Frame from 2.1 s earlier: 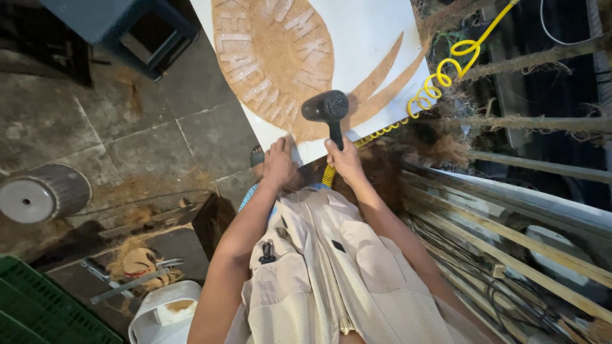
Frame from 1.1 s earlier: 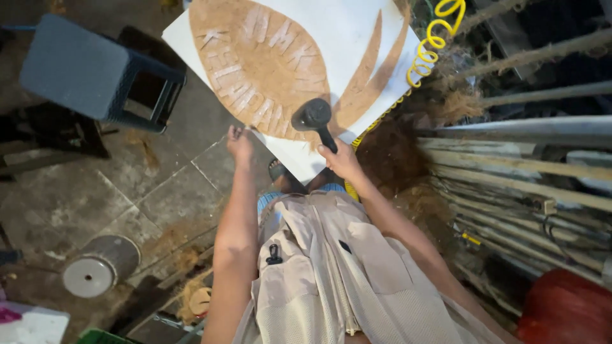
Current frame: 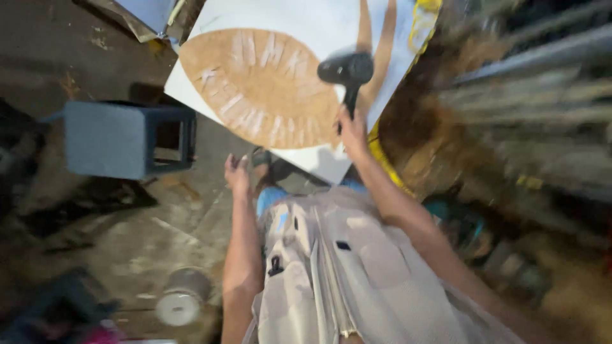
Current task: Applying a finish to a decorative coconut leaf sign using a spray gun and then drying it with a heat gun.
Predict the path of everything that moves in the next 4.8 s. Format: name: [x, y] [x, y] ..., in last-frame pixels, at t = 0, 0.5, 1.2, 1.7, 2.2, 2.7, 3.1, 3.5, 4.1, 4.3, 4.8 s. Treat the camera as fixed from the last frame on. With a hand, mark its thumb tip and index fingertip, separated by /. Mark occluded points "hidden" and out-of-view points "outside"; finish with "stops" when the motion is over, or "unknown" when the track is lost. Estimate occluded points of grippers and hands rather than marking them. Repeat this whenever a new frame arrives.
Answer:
black hair dryer: [348, 74] [350, 97] [321, 75] [275, 58] [320, 76] [349, 102] [322, 85] [270, 86] [267, 114] [297, 121] [267, 130]
left hand: [246, 156]/[232, 154] [205, 120]/[193, 99] [195, 127]/[194, 102] [194, 129]/[194, 103] [198, 130]/[195, 102] [203, 131]/[195, 103] [205, 131]/[195, 103] [205, 132]/[194, 102] [208, 132]/[193, 101] [208, 132]/[194, 101] [219, 137]/[204, 108]
right hand: [344, 105]/[342, 114] [333, 120]/[327, 127] [302, 103]/[299, 114] [264, 89]/[266, 102] [304, 105]/[301, 113] [331, 127]/[326, 132] [305, 115]/[303, 121] [262, 115]/[267, 128] [260, 141]/[273, 146] [290, 150]/[298, 157] [264, 154]/[277, 157]

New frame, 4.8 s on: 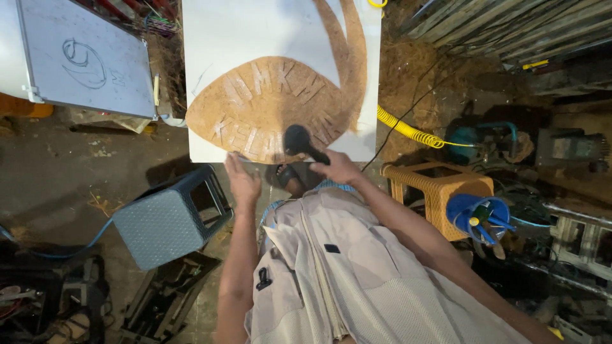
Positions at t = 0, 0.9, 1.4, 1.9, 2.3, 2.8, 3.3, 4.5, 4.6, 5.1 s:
black hair dryer: [299, 142] [259, 133] [254, 106] [238, 96] [233, 118] [241, 110] [292, 132] [277, 156] [271, 152] [335, 139]
left hand: [259, 172]/[235, 153] [266, 169]/[247, 151] [242, 163]/[223, 151] [239, 164]/[219, 152] [239, 166]/[218, 151] [238, 169]/[218, 151] [243, 169]/[220, 152] [264, 194]/[251, 180] [258, 186]/[245, 170] [211, 172]/[200, 151]
right hand: [309, 164]/[319, 161] [270, 157]/[282, 155] [268, 137]/[274, 134] [252, 123]/[262, 137] [249, 140]/[261, 145] [252, 137]/[264, 147] [299, 156]/[312, 158] [286, 183]/[292, 181] [277, 179]/[286, 179] [322, 163]/[321, 171]

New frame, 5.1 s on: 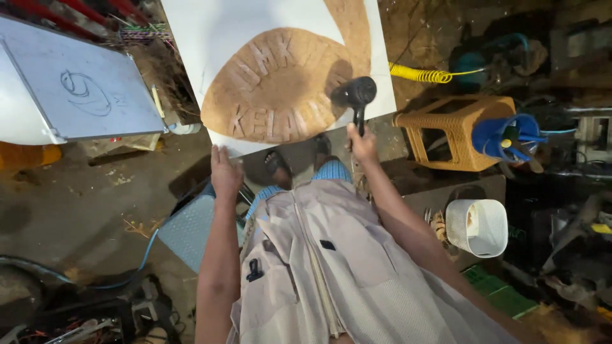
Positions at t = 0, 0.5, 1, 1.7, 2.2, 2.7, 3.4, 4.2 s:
black hair dryer: [356, 97] [292, 114] [285, 79] [328, 76] [361, 96] [313, 125] [330, 117] [283, 131]
right hand: [349, 125]/[349, 133] [299, 142]/[307, 147] [288, 112]/[293, 119] [323, 107]/[320, 114] [351, 121]/[347, 129] [314, 149]/[321, 157] [337, 139]/[332, 149] [302, 146]/[303, 159]

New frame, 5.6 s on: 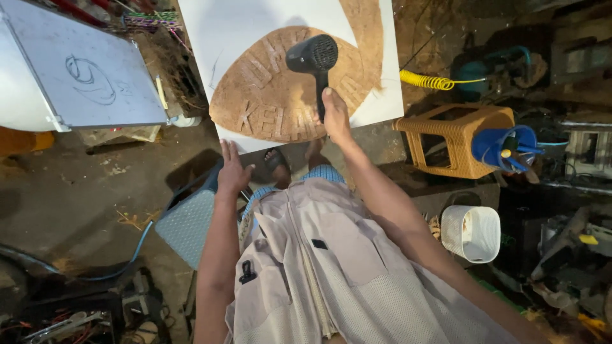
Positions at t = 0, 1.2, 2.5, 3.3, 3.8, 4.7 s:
black hair dryer: [315, 60] [302, 63] [308, 54] [389, 66] [372, 103] [331, 117]
left hand: [253, 167]/[232, 143] [254, 168]/[232, 143] [255, 169]/[234, 143] [258, 170]/[233, 143] [259, 167]/[236, 144] [295, 163]/[302, 139]
right hand: [330, 87]/[318, 102] [317, 89]/[308, 100] [323, 84]/[312, 97] [391, 92]/[375, 104] [377, 126]/[367, 138] [343, 138]/[335, 153]

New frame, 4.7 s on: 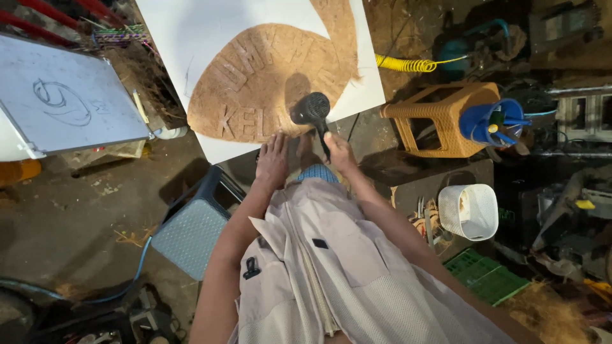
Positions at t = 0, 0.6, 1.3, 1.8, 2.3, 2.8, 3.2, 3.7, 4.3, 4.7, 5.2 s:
black hair dryer: [313, 113] [320, 107] [357, 73] [361, 55] [361, 22] outside [347, 10] [340, 3] [297, 4] [265, 40] [269, 29]
left hand: [283, 162]/[287, 138] [285, 159]/[290, 135] [338, 135]/[325, 107] [361, 122]/[343, 98] [364, 119]/[346, 96] [363, 116]/[345, 93] [361, 115]/[345, 92] [360, 115]/[344, 92] [327, 103]/[305, 88] [285, 98]/[259, 87] [275, 95]/[250, 81]
right hand: [326, 132]/[321, 148] [334, 128]/[329, 143] [377, 90]/[373, 105] [384, 62]/[388, 80] [385, 33]/[384, 55] [375, 11]/[369, 37] [372, 18]/[371, 43] [367, 12]/[363, 37] [329, 13]/[332, 38] [296, 49]/[303, 62] [297, 44]/[299, 53]

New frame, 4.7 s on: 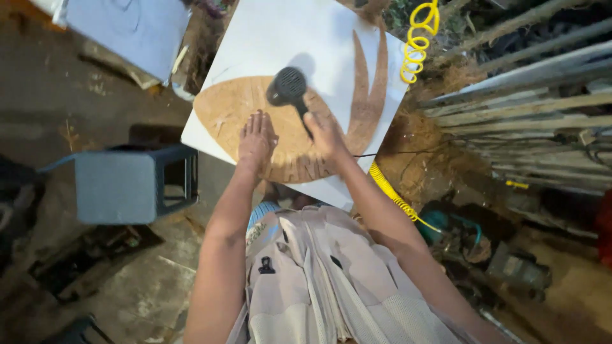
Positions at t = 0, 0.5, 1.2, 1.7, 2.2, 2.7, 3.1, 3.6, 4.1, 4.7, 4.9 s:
black hair dryer: [289, 91] [300, 87] [369, 150] [361, 163] [318, 164] [289, 156] [289, 164] [278, 164] [249, 121] stops
left hand: [277, 141]/[266, 117] [272, 133]/[263, 108] [314, 176]/[320, 153] [335, 199]/[342, 175] [294, 209]/[288, 182] [268, 196]/[258, 170] [254, 191]/[248, 164] [231, 166]/[210, 141] [228, 155]/[217, 128] [229, 149]/[219, 122] [229, 147]/[214, 119]
right hand: [304, 115]/[304, 128] [310, 113]/[308, 120] [379, 169]/[368, 182] [374, 181]/[367, 195] [334, 178]/[335, 199] [307, 174]/[306, 189] [301, 183]/[297, 189] [289, 184]/[286, 198] [265, 141]/[262, 158] stops

